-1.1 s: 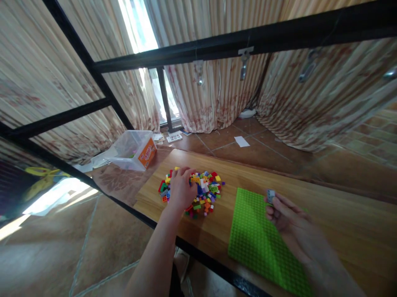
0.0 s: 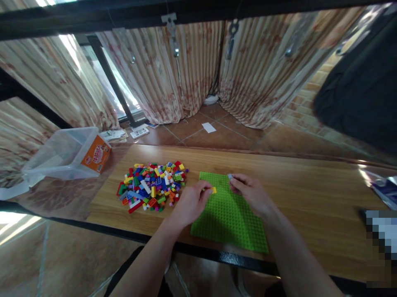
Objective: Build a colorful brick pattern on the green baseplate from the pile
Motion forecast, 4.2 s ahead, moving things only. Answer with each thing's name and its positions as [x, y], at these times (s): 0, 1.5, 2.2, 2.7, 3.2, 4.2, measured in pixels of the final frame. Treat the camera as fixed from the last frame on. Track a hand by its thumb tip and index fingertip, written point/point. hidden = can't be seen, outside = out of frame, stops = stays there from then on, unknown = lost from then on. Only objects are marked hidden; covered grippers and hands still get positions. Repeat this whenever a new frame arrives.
gray rectangular brick: [230, 177] [226, 184] hidden hidden hidden hidden
left hand: [212, 189]/[213, 192] [216, 183]/[220, 184] [204, 186]/[211, 172] [205, 191]/[211, 175] [206, 191]/[213, 176] [210, 185]/[209, 179]
right hand: [227, 179]/[226, 179] [230, 187]/[224, 184] [219, 186]/[215, 182] [222, 186]/[218, 184] [219, 188]/[215, 186] [218, 188]/[214, 187]

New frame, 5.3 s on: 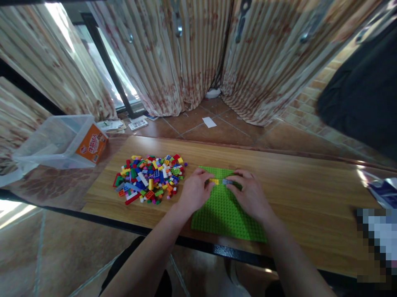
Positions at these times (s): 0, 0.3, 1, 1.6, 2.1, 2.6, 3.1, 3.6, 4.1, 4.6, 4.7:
left hand: [213, 183]/[215, 180] [212, 183]/[215, 181] [220, 186]/[222, 182] [220, 194]/[222, 182] [220, 194]/[221, 179] [229, 197]/[227, 183] [229, 197]/[227, 185] [228, 197]/[227, 187] [231, 201]/[228, 187] [218, 187]/[220, 179] [211, 182]/[214, 175]
right hand: [228, 184]/[225, 180] [224, 184]/[220, 181] [225, 183]/[220, 181] [226, 183]/[221, 180] [234, 177]/[230, 173] [232, 178]/[229, 180] [229, 180]/[226, 182] [230, 182]/[228, 183] [230, 182]/[229, 184] [231, 181]/[231, 182] [232, 179]/[232, 180]

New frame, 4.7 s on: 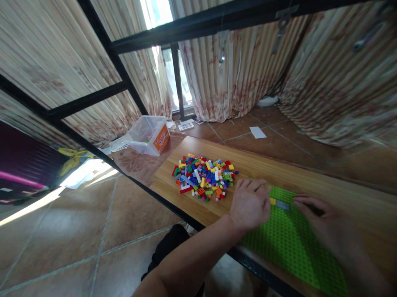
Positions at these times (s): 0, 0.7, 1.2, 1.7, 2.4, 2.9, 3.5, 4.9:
small orange brick: hidden hidden hidden [201, 194] [206, 191] [177, 183] [182, 182] [291, 205]
left hand: [270, 197]/[273, 191] [215, 155]/[217, 149] [169, 150]/[169, 146] [160, 151]/[161, 146] [177, 167]/[183, 168] [168, 156]/[172, 156] [173, 154]/[178, 155] [274, 210]/[281, 203]
right hand: [295, 202]/[292, 202] [301, 193]/[295, 192] [218, 198]/[218, 193] [196, 195]/[204, 189] [209, 195]/[209, 192] [176, 186]/[177, 181] [180, 184]/[182, 182] [295, 201]/[285, 204]

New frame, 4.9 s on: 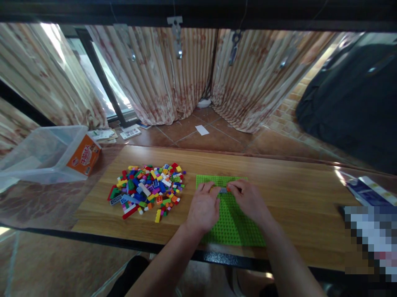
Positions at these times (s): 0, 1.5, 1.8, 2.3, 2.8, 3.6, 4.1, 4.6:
left hand: [217, 199]/[222, 190] [222, 206]/[228, 192] [223, 204]/[228, 192] [213, 195]/[219, 181] [209, 193]/[212, 187] [209, 189]/[212, 196] [209, 191]/[213, 196] [211, 194]/[213, 198]
right hand: [230, 185]/[225, 189] [231, 190]/[225, 192] [231, 191]/[225, 192] [236, 187]/[230, 181] [232, 189]/[229, 189] [228, 190]/[227, 190] [227, 191]/[227, 191] [223, 195]/[223, 189]

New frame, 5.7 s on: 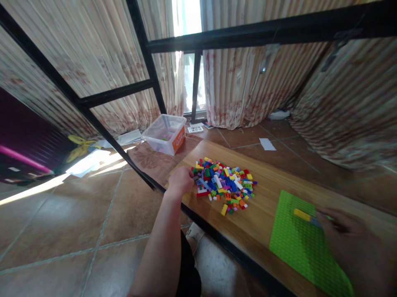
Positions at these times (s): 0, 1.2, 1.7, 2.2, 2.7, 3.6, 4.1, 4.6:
gray square brick: hidden [295, 215] [303, 215] [311, 213] [347, 226] [284, 211] hidden hidden
long red brick: hidden hidden hidden hidden [287, 220] [283, 206] [299, 213] [274, 216]
small dark green brick: hidden hidden hidden hidden [280, 227] [279, 204] [288, 211] [253, 176]
left hand: [191, 182]/[194, 179] [293, 219]/[297, 224] [207, 171]/[205, 166] [206, 170]/[208, 164] [279, 225]/[292, 224] [282, 211]/[285, 207] [290, 218]/[295, 216] [259, 177]/[256, 173]
right hand: [317, 216]/[317, 214] [292, 222]/[289, 209] [301, 219]/[299, 210] [303, 216]/[305, 206] [341, 230]/[338, 219] [281, 218]/[279, 206] [298, 212]/[289, 205] [274, 209]/[275, 203]

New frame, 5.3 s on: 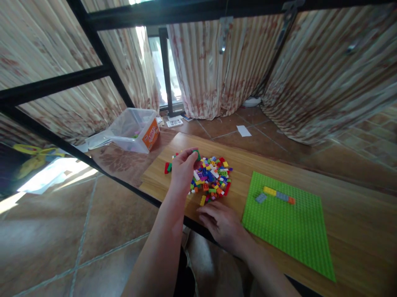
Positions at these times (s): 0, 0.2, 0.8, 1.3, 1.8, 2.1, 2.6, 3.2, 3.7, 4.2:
gray square brick: [261, 198] [261, 198] [262, 196] [268, 194] [266, 194] [268, 195] [269, 199] [269, 199] hidden hidden
small dark green brick: [197, 155] [198, 154] [237, 178] hidden hidden hidden hidden hidden hidden hidden
left hand: [200, 153]/[199, 150] [202, 154]/[201, 151] [241, 181]/[243, 177] [261, 195]/[262, 194] [266, 201]/[269, 198] [267, 207]/[271, 205] [267, 209]/[270, 199] [267, 212]/[267, 196] [266, 215]/[267, 199] [266, 218]/[266, 200]
right hand: [202, 216]/[196, 214] [201, 207]/[194, 201] [257, 196]/[263, 190] [264, 197]/[264, 188] [268, 199]/[266, 194] [268, 199]/[265, 194] [270, 204]/[265, 197] [270, 202]/[265, 197] [271, 204]/[261, 199] [271, 211]/[262, 200]

